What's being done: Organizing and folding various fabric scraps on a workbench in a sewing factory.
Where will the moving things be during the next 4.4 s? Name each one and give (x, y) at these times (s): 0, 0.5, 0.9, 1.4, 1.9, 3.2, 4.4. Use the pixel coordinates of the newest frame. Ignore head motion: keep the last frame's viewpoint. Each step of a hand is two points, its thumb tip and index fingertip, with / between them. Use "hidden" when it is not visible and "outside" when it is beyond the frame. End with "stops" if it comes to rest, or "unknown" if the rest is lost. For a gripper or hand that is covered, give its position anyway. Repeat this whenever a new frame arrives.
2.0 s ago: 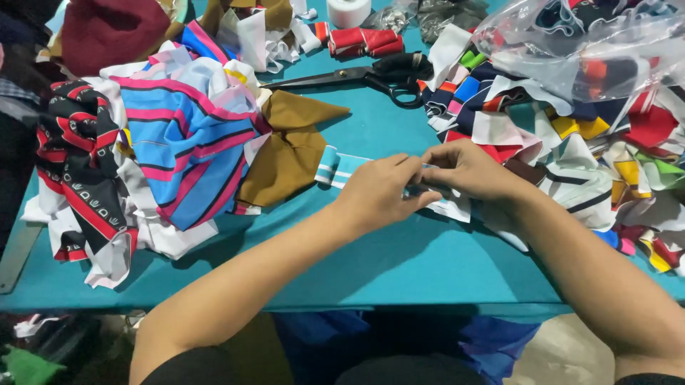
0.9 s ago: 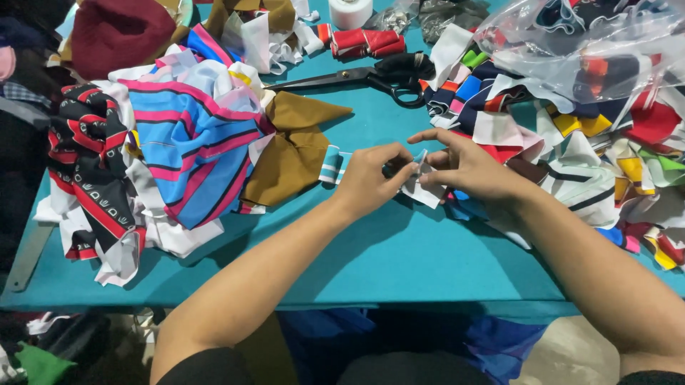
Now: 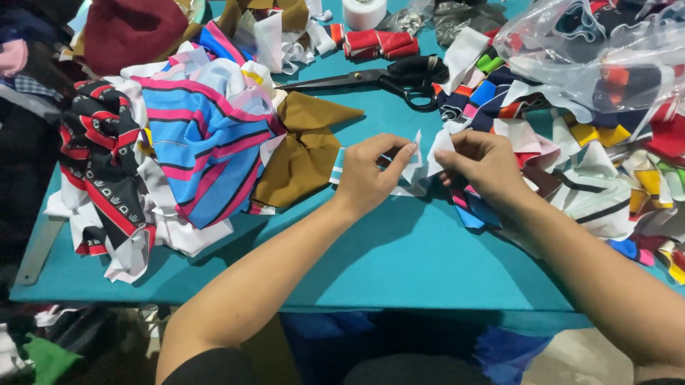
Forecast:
teal fabric strip with white stripes: (407, 173) (417, 173) (421, 174) (419, 175) (420, 175) (407, 181) (407, 180)
left hand: (414, 143)/(415, 149) (424, 154)/(426, 157) (429, 161)/(421, 165) (428, 155)/(418, 169) (430, 159)/(424, 158) (421, 178)/(422, 172) (426, 172)/(427, 169)
right hand: (434, 153)/(437, 148) (432, 159)/(430, 158) (433, 153)/(428, 162) (426, 173)/(423, 165) (425, 169)/(424, 163) (468, 192)/(475, 160) (471, 159)/(441, 154)

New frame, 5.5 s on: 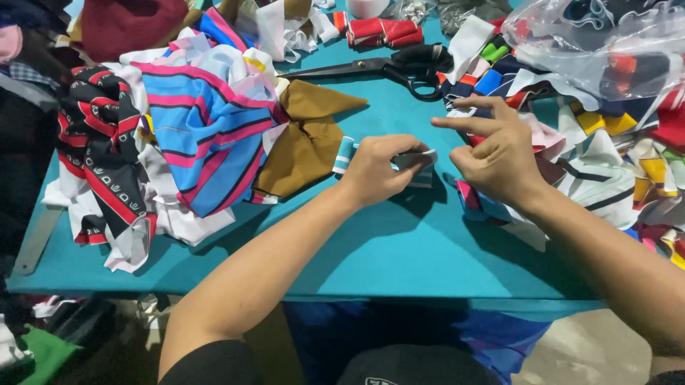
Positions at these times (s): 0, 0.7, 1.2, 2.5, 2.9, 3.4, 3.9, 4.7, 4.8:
teal fabric strip with white stripes: (413, 169) (455, 140) (426, 142) (422, 135) (417, 141) (422, 127) (433, 129) (428, 154) (421, 156)
left hand: (430, 158)/(427, 151) (457, 108)/(459, 101) (346, 85)/(348, 84) (329, 102)/(327, 105) (328, 102)/(325, 105) (329, 102)/(327, 107) (344, 119)/(336, 125) (368, 150)/(358, 156) (362, 150)/(362, 155)
right hand: (465, 141)/(452, 165) (462, 160)/(446, 149) (473, 163)/(463, 136) (511, 142)/(502, 135) (501, 159)/(495, 163) (507, 142)/(518, 139) (519, 127)/(525, 120) (474, 119)/(471, 110) (443, 123)/(442, 110)

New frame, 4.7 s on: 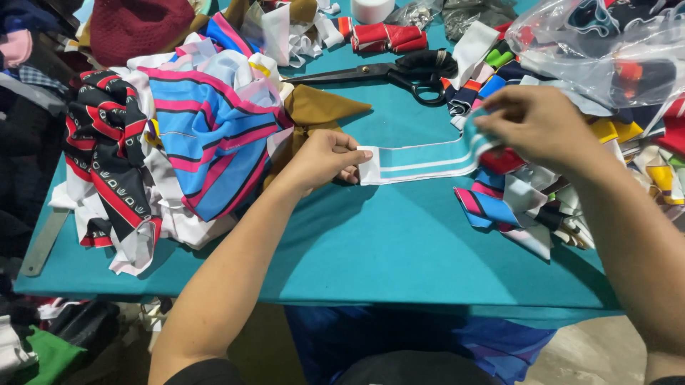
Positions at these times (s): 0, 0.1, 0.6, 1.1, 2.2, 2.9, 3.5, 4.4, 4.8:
teal fabric strip with white stripes: (433, 158) (427, 160) (384, 171) (396, 165) (397, 165) (418, 160) (413, 170) (434, 168) (419, 175)
left hand: (373, 154)/(364, 160) (367, 154)/(367, 160) (367, 143)/(362, 163) (373, 155)/(371, 163) (367, 161)/(370, 160) (381, 166)/(381, 164) (370, 174)/(367, 156) (411, 187)/(415, 184) (403, 169)/(406, 155)
right hand: (480, 124)/(476, 115) (449, 128)/(447, 114) (374, 153)/(367, 156) (430, 179)/(432, 136) (429, 150)/(433, 152) (459, 144)/(454, 139) (450, 154)/(446, 148) (457, 149)/(458, 144) (435, 157)/(436, 150)

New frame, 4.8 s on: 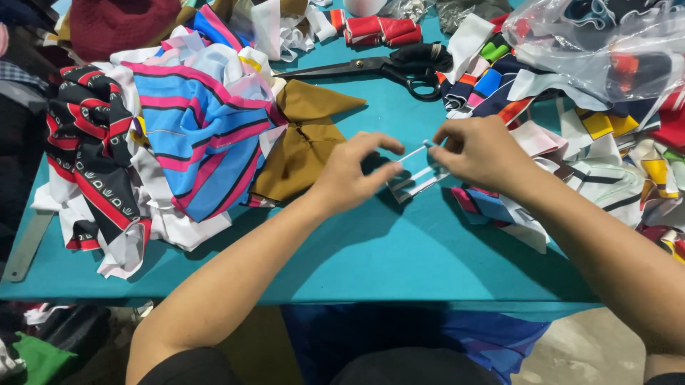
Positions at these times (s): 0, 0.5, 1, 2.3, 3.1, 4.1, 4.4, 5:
teal fabric strip with white stripes: (416, 172) (396, 181) (413, 175) (415, 175) (416, 177) (411, 177) (410, 176) (433, 151)
left hand: (400, 166)/(403, 152) (388, 158)/(391, 150) (414, 192)/(404, 159) (400, 178)/(398, 165) (407, 163)/(405, 141) (409, 172)/(401, 174) (413, 171)/(405, 172) (441, 143)/(435, 139)
right hand: (432, 153)/(432, 147) (394, 178)/(393, 173) (437, 172)/(425, 160) (464, 144)/(450, 152) (421, 166)/(423, 161) (470, 149)/(459, 136) (485, 159)/(465, 151) (451, 124)/(441, 131)

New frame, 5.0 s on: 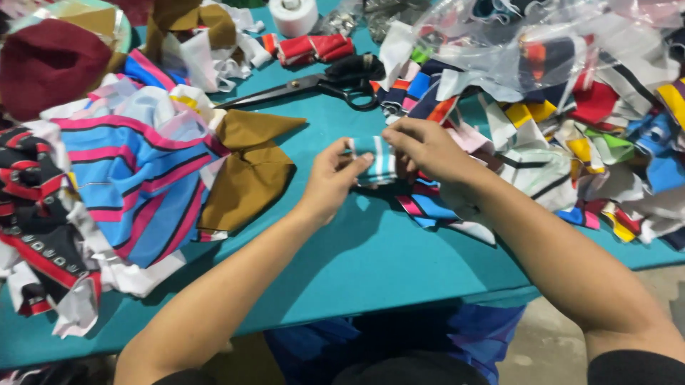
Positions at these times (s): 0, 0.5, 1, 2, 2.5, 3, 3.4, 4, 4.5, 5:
teal fabric strip with white stripes: (374, 160) (381, 164) (371, 161) (333, 135) (329, 136) (350, 144) (367, 160) (374, 159) (370, 165) (376, 168)
left hand: (377, 153)/(372, 149) (379, 162)/(379, 156) (366, 152)/(369, 155) (322, 131)/(323, 144) (321, 131)/(325, 136) (340, 138)/(344, 138) (361, 150)/(366, 148) (359, 153)/(365, 143) (350, 141)/(364, 145) (365, 165)/(367, 151)
right hand: (387, 132)/(381, 139) (382, 151)/(384, 158) (390, 142)/(387, 154) (370, 124)/(365, 111) (353, 115)/(347, 105) (375, 139)/(361, 122) (376, 151)/(373, 150) (381, 151)/(373, 137) (388, 154)/(370, 149) (377, 157)/(374, 154)

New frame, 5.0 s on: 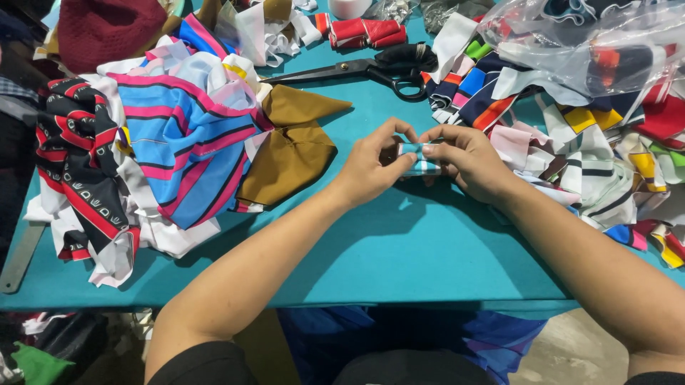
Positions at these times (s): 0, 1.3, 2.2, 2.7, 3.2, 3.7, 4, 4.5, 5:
teal fabric strip with white stripes: (418, 159) (414, 142) (426, 135) (424, 139) (425, 139) (609, 58) (607, 0) stops
left hand: (409, 155)/(413, 140) (405, 148)/(397, 136) (417, 141)/(413, 161) (420, 148)/(422, 158) (421, 148)/(417, 155) (449, 155)/(444, 157) (482, 171)/(483, 167) (470, 133)/(467, 122) (520, 185)/(538, 180)
right hand: (422, 148)/(416, 145) (437, 141)/(417, 124) (430, 137)/(427, 129) (431, 137)/(426, 130) (431, 140)/(433, 128) (620, 73)/(651, 89) (588, 52)/(596, 52) (481, 162)/(490, 130) (501, 111)/(499, 99)

